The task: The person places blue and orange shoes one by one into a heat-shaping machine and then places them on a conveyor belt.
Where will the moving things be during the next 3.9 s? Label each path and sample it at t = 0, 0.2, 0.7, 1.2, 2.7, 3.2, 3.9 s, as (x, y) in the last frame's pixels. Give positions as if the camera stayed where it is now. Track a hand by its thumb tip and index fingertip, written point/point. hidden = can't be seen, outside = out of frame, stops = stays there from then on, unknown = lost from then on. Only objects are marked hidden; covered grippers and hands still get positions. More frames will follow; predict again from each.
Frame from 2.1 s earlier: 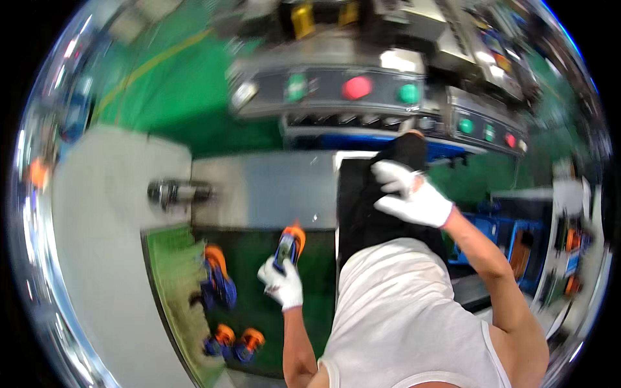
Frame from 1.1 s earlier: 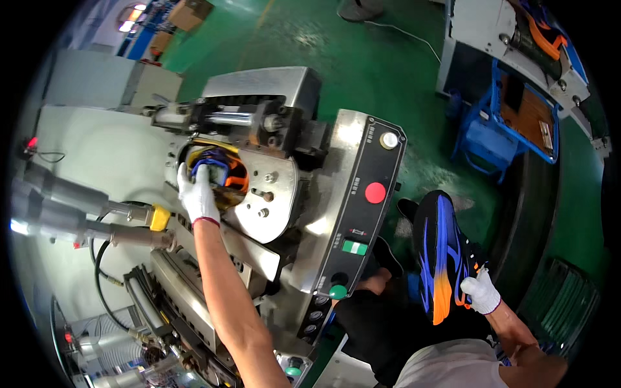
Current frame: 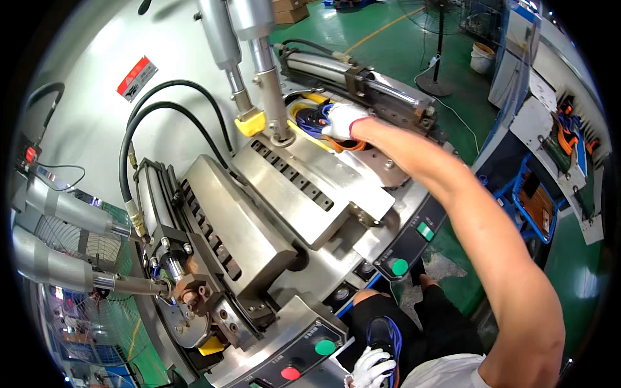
blue and orange shoe: (325, 124) (326, 124) (354, 114) stops
blue and orange shoe: (384, 347) (381, 348) (409, 368) (534, 312) hidden hidden hidden
left hand: (382, 371)/(380, 349) (374, 363)/(379, 346) (389, 358)/(395, 349) (506, 300)/(518, 289) (428, 340)/(422, 329) outside outside
right hand: (319, 128)/(326, 117) (325, 132)/(335, 120) (372, 278)/(363, 244) (478, 350)/(507, 300) (481, 293)/(483, 274) (415, 338)/(402, 325) outside

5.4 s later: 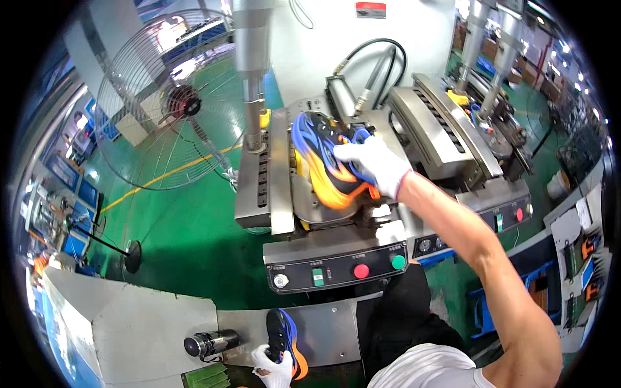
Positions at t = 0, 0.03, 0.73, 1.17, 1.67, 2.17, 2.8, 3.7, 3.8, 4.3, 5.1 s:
blue and orange shoe: (482, 131) (482, 131) (482, 131) (482, 131) (482, 131) (482, 131) (482, 131) (482, 131) (482, 131) (482, 131) (460, 139)
blue and orange shoe: (332, 160) (329, 155) (328, 154) (316, 156) (316, 156) hidden hidden hidden hidden hidden hidden
blue and orange shoe: (285, 344) (287, 344) (285, 335) (286, 341) (396, 338) (554, 281) hidden hidden hidden (584, 249) (584, 249)
blue and orange shoe: hidden hidden hidden hidden hidden hidden hidden outside outside (378, 338) (487, 288)
left hand: (286, 351)/(272, 346) (289, 352)/(274, 347) (297, 349)/(280, 342) (293, 350)/(275, 339) (362, 317)/(357, 315) (538, 319)/(557, 300) (321, 362)/(315, 357) outside outside (373, 337)/(372, 332) (459, 122)/(455, 117)
right hand: (340, 153)/(339, 146) (331, 143)/(329, 138) (317, 147)/(325, 143) (326, 248)/(332, 202) (389, 351)/(387, 301) (543, 291)/(560, 290) (569, 260)/(568, 260) (434, 283)/(432, 259) (417, 302)/(413, 276) (372, 343)/(370, 326) (480, 316)/(476, 311)

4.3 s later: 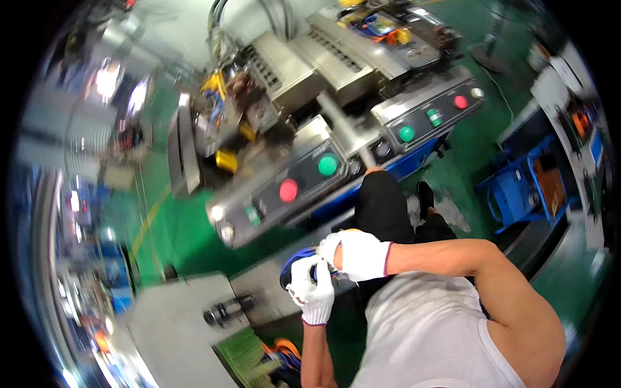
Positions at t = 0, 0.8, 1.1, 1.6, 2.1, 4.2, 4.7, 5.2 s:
blue and orange shoe: (380, 27) (367, 34) (379, 25) (402, 190) (373, 216) hidden hidden hidden
blue and orange shoe: (306, 264) (479, 156) (484, 141) (434, 32) (366, 34) hidden hidden hidden
blue and orange shoe: (294, 360) (294, 360) (294, 360) (294, 360) (294, 360) (294, 360) (294, 360) (313, 336)
left hand: (325, 263)/(321, 259) (365, 18)/(361, 16) outside (396, 195)/(399, 180) (378, 242)/(378, 213) (356, 258)/(353, 257) (308, 381)/outside (309, 349)/(305, 350)
right hand: (336, 268)/(326, 252) (470, 211)/(466, 206) (472, 195)/(470, 180) (444, 52)/(449, 59) (366, 36)/(375, 32) (573, 198)/(575, 200) (450, 195)/(448, 176) (360, 293)/(341, 272)

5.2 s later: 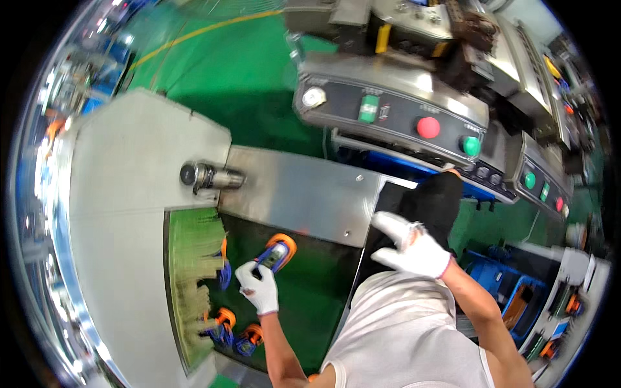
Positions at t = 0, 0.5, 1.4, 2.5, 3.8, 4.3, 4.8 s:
blue and orange shoe: hidden (478, 4) outside (282, 187) (561, 313) (567, 303) hidden
blue and orange shoe: (274, 256) (413, 201) (468, 225) (407, 34) hidden hidden hidden
left hand: (261, 267)/(255, 265) (440, 141)/(456, 113) outside (291, 219)/(278, 205) (536, 297)/(555, 294) (453, 262)/(466, 248) (237, 317)/(229, 321)
right hand: (383, 255)/(381, 219) (434, 231)/(434, 211) (481, 256)/(480, 219) (394, 16)/(404, 16) (519, 284)/(541, 289) (564, 295)/(562, 305) (492, 245)/(497, 243)

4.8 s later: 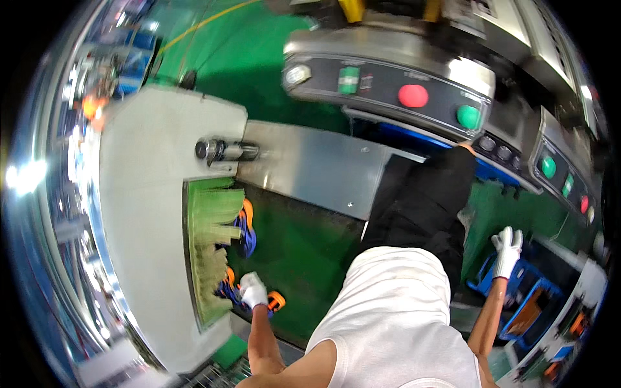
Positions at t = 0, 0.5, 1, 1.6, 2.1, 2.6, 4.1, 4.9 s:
blue and orange shoe: hidden hidden hidden hidden (562, 65) hidden (460, 218) (535, 377)
blue and orange shoe: (272, 304) (275, 298) (317, 211) (524, 258) (518, 249) (559, 232) hidden hidden
left hand: (259, 270)/(252, 273) (261, 301)/(264, 306) (318, 216)/(312, 211) (573, 120)/(578, 84) unknown
right hand: (513, 233)/(519, 231) (478, 184)/(489, 160) (367, 228)/(366, 192) (505, 271)/(516, 251) (486, 271)/(501, 252) (533, 246)/(535, 240) (487, 196)/(523, 180) (538, 372)/(528, 379)

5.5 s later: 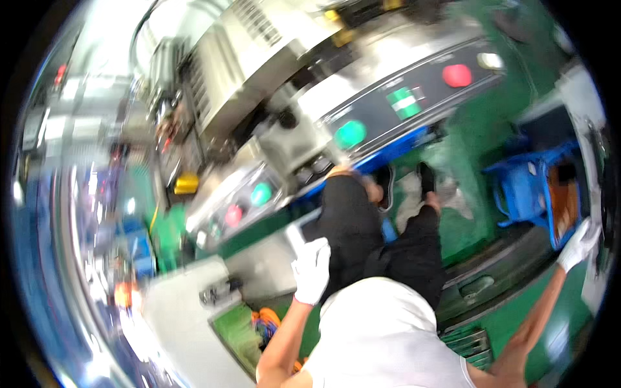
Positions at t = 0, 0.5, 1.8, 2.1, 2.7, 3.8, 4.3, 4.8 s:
blue and orange shoe: hidden hidden (173, 136) (186, 128) (147, 180) (251, 283) (260, 283) (376, 272)
blue and orange shoe: hidden (281, 330) (359, 234) (364, 236) (331, 205) (188, 133) (161, 148) (161, 148)
left hand: (325, 261)/(324, 253) (279, 354)/(276, 360) (187, 176)/(170, 166) (194, 127)/(174, 128) (156, 197)/(138, 193) (270, 289)/(254, 286) (255, 280)/(258, 280) (378, 243)/(379, 239)
right hand: (584, 202)/(584, 197) (424, 194)/(421, 167) (357, 272)/(348, 235) (360, 271)/(354, 220) (319, 250)/(323, 204) (189, 129)/(200, 116) (294, 208)/(273, 183) (358, 292)/(392, 242)

